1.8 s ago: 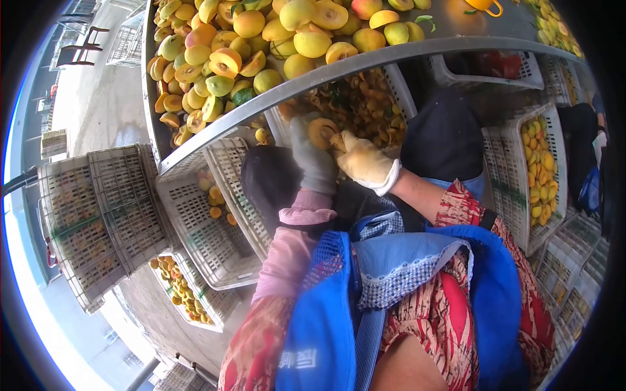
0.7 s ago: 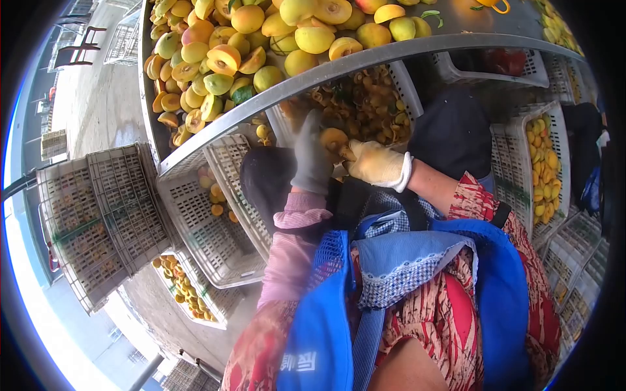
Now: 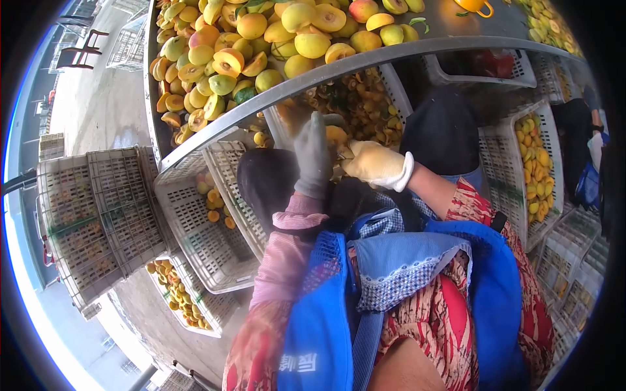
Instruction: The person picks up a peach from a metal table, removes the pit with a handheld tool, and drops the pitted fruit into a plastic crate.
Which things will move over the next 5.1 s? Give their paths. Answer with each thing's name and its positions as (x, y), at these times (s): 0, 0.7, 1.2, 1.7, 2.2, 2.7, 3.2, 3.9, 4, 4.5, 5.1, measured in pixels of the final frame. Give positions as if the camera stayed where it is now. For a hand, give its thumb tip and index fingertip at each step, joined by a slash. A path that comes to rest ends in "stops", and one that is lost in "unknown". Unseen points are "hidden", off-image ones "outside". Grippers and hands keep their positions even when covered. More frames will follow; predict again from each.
metal pitting tool with wooden handle: (344, 152) (336, 136) (352, 132) (348, 122) (374, 97) (341, 126) (362, 113) (350, 124) (351, 124) (373, 114) (347, 144)
yellow peach half: (335, 136) (326, 135) (334, 132) (329, 132) (335, 141) (327, 138) (333, 140) (337, 146) (337, 147) (174, 216) hidden
orange-yellow peach half: (228, 62) (228, 62) (228, 62) (228, 62) (228, 62) (228, 62) (228, 62) (228, 62) (228, 62) (228, 62) (241, 60)
left hand: (316, 115)/(336, 117) (307, 131)/(319, 127) (325, 136)/(330, 118) (331, 137)/(329, 120) (331, 141)/(330, 121) (336, 142)/(325, 124) (330, 143)/(328, 119) (335, 141)/(338, 124) (338, 140)/(342, 127) (196, 189)/(185, 175) (240, 69)/(226, 47)
right hand: (343, 167)/(343, 163) (342, 140)/(343, 131) (337, 122)/(327, 131) (336, 138)/(334, 118) (359, 116)/(356, 98) (334, 130)/(340, 129) (353, 130)/(350, 119) (347, 142)/(336, 131) (348, 144)/(336, 133) (359, 124)/(365, 119) (348, 160)/(351, 155)

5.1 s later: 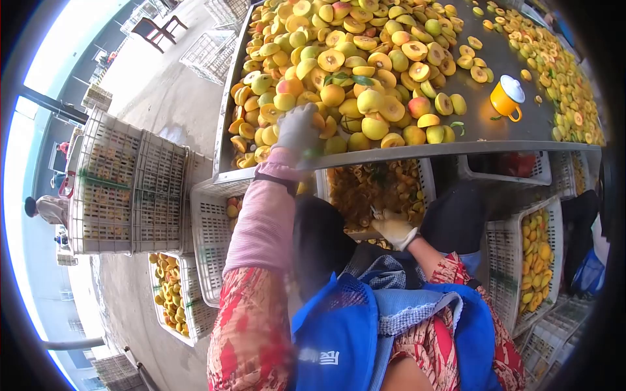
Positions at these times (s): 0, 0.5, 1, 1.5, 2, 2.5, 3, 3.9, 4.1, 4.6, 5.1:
metal pitting tool with wooden handle: (378, 215) (385, 187) (369, 213) (368, 219) (367, 217) (368, 216) (389, 205) (367, 207) (365, 214) (362, 224) (364, 226)
orange-yellow peach half: (317, 120) (362, 198) (355, 205) (355, 213) (357, 212) (357, 211) (369, 199) (359, 198) (358, 203) (363, 201) (366, 202)
left hand: (316, 129)/(310, 106) (358, 191)/(364, 177) (335, 189)/(350, 187) (342, 186)/(353, 186) (338, 185)/(360, 194) (344, 187)/(355, 187) (354, 191)/(371, 192) (346, 186)/(354, 183) (351, 190)/(354, 186) (356, 189)/(360, 187) (359, 189)/(364, 187)
right hand: (375, 227)/(378, 224) (375, 195)/(371, 182) (367, 222)/(375, 212) (365, 230)/(371, 219) (363, 229)/(370, 217) (365, 225)/(365, 213) (383, 216)/(388, 213) (363, 225)/(366, 224) (362, 229)/(362, 224) (361, 228)/(365, 232) (360, 231)/(364, 237)

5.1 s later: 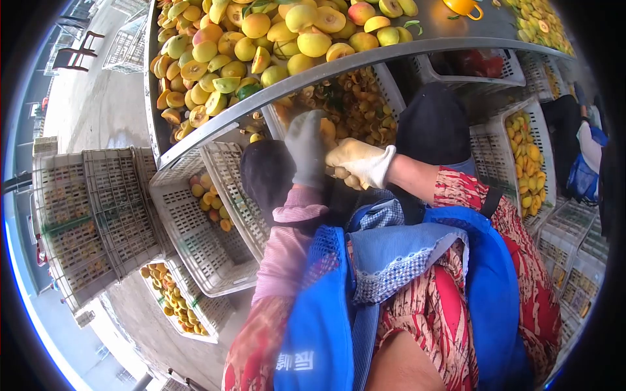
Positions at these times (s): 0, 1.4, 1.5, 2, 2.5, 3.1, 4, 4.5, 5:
metal pitting tool with wooden handle: (333, 156) (345, 115) (334, 107) (330, 122) (351, 121) (343, 122) (359, 101) (330, 140) (330, 142)
orange-yellow peach half: (327, 129) (304, 132) (309, 136) (321, 138) (190, 176) hidden hidden hidden hidden
yellow peach half: hidden hidden hidden hidden hidden (325, 117) (333, 108) (312, 133) (316, 132)
left hand: (314, 115)/(319, 112) (274, 121)/(303, 110) (286, 121)/(311, 111) (319, 129)/(320, 122) (200, 159)/(182, 154) (319, 113)/(320, 100) (331, 115)/(326, 91) (277, 122)/(303, 112) (280, 114)/(298, 105)
right hand: (329, 163)/(336, 170) (335, 132)/(333, 124) (331, 134)/(326, 119) (324, 132)/(323, 119) (354, 115)/(345, 138) (342, 122)/(344, 135) (348, 107)/(335, 104) (329, 156)/(329, 144) (333, 160)/(332, 154)

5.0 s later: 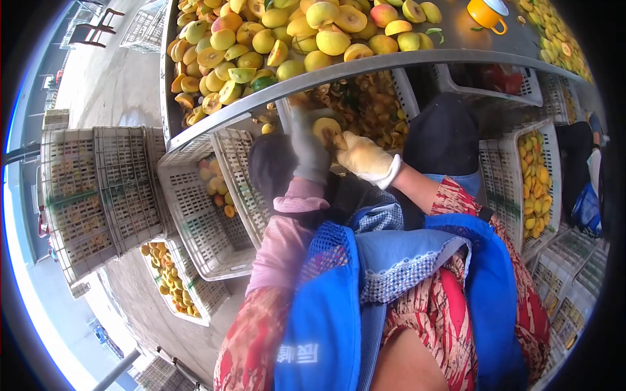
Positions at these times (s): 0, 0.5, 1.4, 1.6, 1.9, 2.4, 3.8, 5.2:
metal pitting tool with wooden handle: (339, 142) (342, 151) (369, 122) (350, 129) (350, 115) (350, 113) (336, 140) (346, 162)
yellow peach half: (327, 131) (330, 135) (209, 127) hidden hidden hidden hidden hidden
yellow-green peach half: (242, 74) (242, 74) (242, 74) (242, 74) (237, 68) (334, 139) (324, 132) (341, 138)
left hand: (293, 110)/(311, 101) (306, 112)/(328, 115) (202, 112)/(192, 111) (207, 81)/(186, 85) (255, 67)/(245, 63) (317, 115)/(336, 114) (295, 119)/(317, 112) (321, 109)/(347, 126)
right hand: (341, 160)/(341, 154) (337, 166)/(342, 167) (362, 125)/(363, 131) (344, 136)/(348, 140) (343, 126)/(344, 131) (337, 128)/(340, 118) (334, 152)/(339, 142) (347, 168)/(355, 170)

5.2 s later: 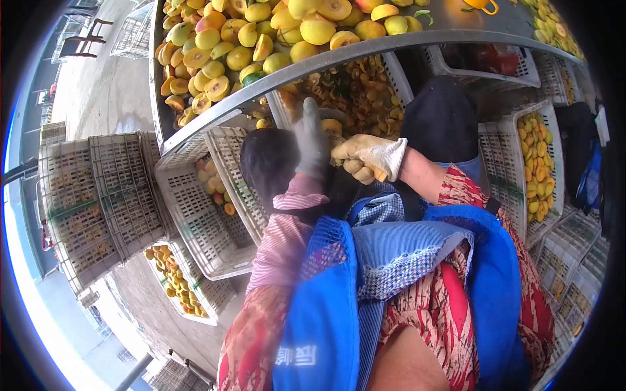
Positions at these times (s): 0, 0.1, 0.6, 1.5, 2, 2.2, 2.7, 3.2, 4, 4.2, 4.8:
metal pitting tool with wooden handle: (337, 152) (338, 151) (331, 129) (348, 136) (330, 78) (327, 109) (329, 127) (327, 137) (331, 136) (332, 136) (330, 107)
yellow-green peach half: (332, 128) (332, 128) (319, 125) hidden hidden hidden hidden hidden hidden hidden hidden
yellow-green peach half: hidden hidden hidden hidden (309, 77) (308, 116) (313, 122) (311, 130) (315, 131) (317, 128) hidden
left hand: (308, 99)/(337, 115) (306, 100)/(340, 116) (295, 113)/(314, 109) (232, 78)/(211, 81) (295, 82)/(292, 67) (282, 104)/(301, 91) (281, 110)/(307, 104) (273, 114)/(308, 108) (288, 111)/(303, 106) (288, 107)/(307, 104) (311, 100)/(322, 100)
right hand: (338, 158)/(347, 160) (339, 159)/(345, 165) (337, 138)/(344, 127) (345, 147)/(342, 140) (315, 93)/(308, 85) (319, 123)/(318, 113) (327, 149)/(327, 133) (329, 151)/(326, 142) (327, 144)/(328, 141) (327, 145)/(329, 142) (331, 108)/(328, 106)

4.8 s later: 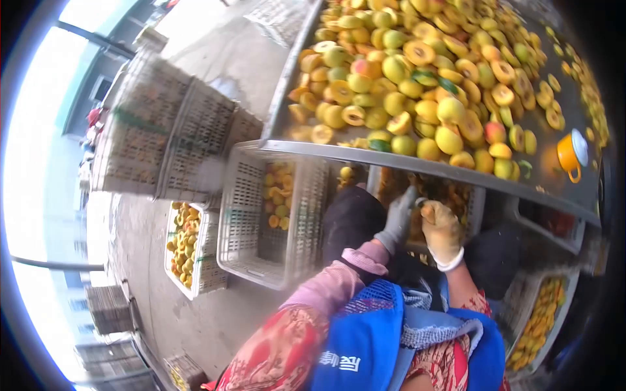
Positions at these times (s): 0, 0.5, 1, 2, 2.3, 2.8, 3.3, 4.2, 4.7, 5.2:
metal pitting tool with wooden handle: (426, 210) (411, 214) (394, 211) (419, 243) (417, 223) (411, 226) (413, 228) (415, 246) (413, 223) (441, 216)
yellow-green peach half: hidden hidden hidden (407, 213) (408, 213) (404, 217) (409, 219) (417, 232) (408, 212) hidden
left hand: (412, 191)/(418, 195) (401, 192)/(415, 203) (391, 189)/(400, 196) (396, 188)/(413, 193) (395, 187)/(412, 190) (390, 186)/(407, 187) (404, 189)/(417, 198) (425, 207)/(429, 220) (409, 197)/(409, 195) (280, 156)/(257, 149)
right hand: (427, 212)/(426, 209) (410, 225)/(407, 217) (389, 221)/(389, 209) (417, 254)/(420, 244) (411, 230)/(417, 222) (405, 235)/(411, 227) (404, 240)/(408, 229) (408, 255)/(412, 256) (410, 226)/(419, 225) (430, 221)/(432, 217)

